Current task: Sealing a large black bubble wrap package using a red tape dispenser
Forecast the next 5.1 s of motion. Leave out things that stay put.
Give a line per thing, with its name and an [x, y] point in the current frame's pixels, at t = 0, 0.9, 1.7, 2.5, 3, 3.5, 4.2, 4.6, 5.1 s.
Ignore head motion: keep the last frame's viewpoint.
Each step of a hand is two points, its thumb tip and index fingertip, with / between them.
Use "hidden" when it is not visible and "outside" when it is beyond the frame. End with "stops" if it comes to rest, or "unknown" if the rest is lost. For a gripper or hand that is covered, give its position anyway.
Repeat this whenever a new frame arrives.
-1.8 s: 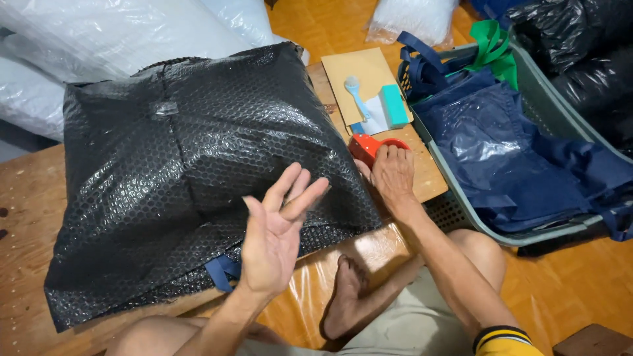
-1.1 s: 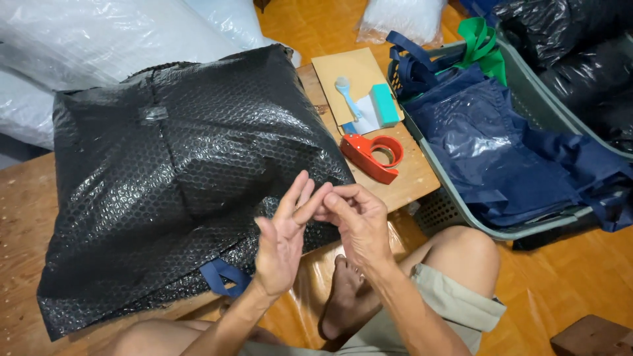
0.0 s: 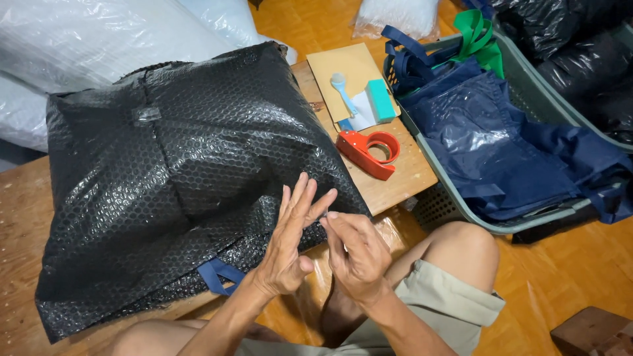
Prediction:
red tape dispenser: [368, 154] [368, 154] [368, 154] [368, 154] [368, 154] [360, 144] [364, 226] [327, 264] [324, 267]
piece of clear tape: [325, 215] [359, 214] [425, 192] stops
left hand: [309, 268]/[317, 185] [335, 279]/[334, 195] [338, 246]/[341, 218] [334, 246]/[336, 218] [303, 213]/[314, 193] [329, 245]/[311, 203] [267, 198]/[293, 196] [294, 227]/[290, 215] [280, 215]/[291, 222]
right hand: [327, 222]/[331, 215] [368, 222]/[372, 215] [425, 182]/[428, 188] [419, 183]/[439, 174] [386, 185]/[384, 183] [355, 162]/[370, 144] [371, 242]/[376, 252] [333, 283]/[331, 278] [327, 287]/[326, 280]

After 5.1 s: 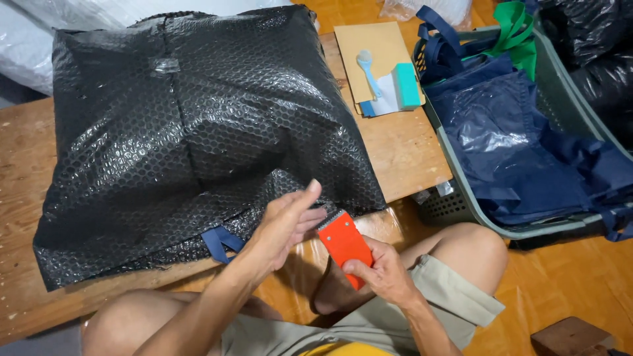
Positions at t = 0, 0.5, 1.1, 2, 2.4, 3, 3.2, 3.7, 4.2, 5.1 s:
red tape dispenser: [345, 247] [337, 242] [339, 250] [337, 241] [340, 239] [340, 243] [341, 239] [351, 239] [390, 209] [390, 131]
left hand: [310, 189]/[314, 197] [319, 206]/[310, 184] [316, 202]/[308, 178] [323, 212]/[314, 175] [320, 200]/[316, 178] [317, 199]/[307, 171] [327, 204]/[316, 172] [343, 215]/[346, 191] [413, 269]/[408, 256] [260, 179]/[326, 161]
right hand: [345, 267]/[344, 260] [327, 277]/[332, 251] [327, 277]/[333, 266] [326, 265]/[330, 253] [329, 266]/[330, 249] [334, 270]/[333, 248] [332, 265]/[334, 250] [335, 259]/[340, 251] [374, 227]/[372, 217] [397, 132]/[407, 125]

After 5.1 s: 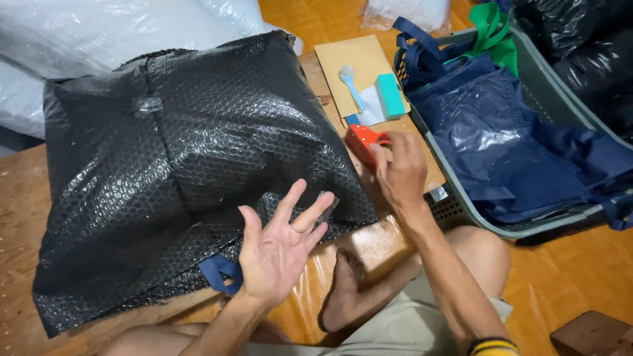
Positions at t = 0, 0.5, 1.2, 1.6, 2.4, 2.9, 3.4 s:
red tape dispenser: [367, 145] [386, 152] stops
piece of clear tape: [327, 203] [341, 210] [349, 225] [352, 232] [362, 236] [368, 244] [405, 219]
left hand: [239, 208]/[305, 182] [284, 244]/[314, 187] [341, 294]/[334, 198] [351, 300]/[343, 207] [358, 307]/[364, 229] [362, 309]/[369, 230] [356, 287]/[350, 214]
right hand: [376, 144]/[385, 137] [348, 213]/[344, 202] [355, 228]/[356, 220] [355, 236]/[358, 228] [365, 248]/[369, 239] [373, 261]/[376, 249] [410, 213]/[413, 214]

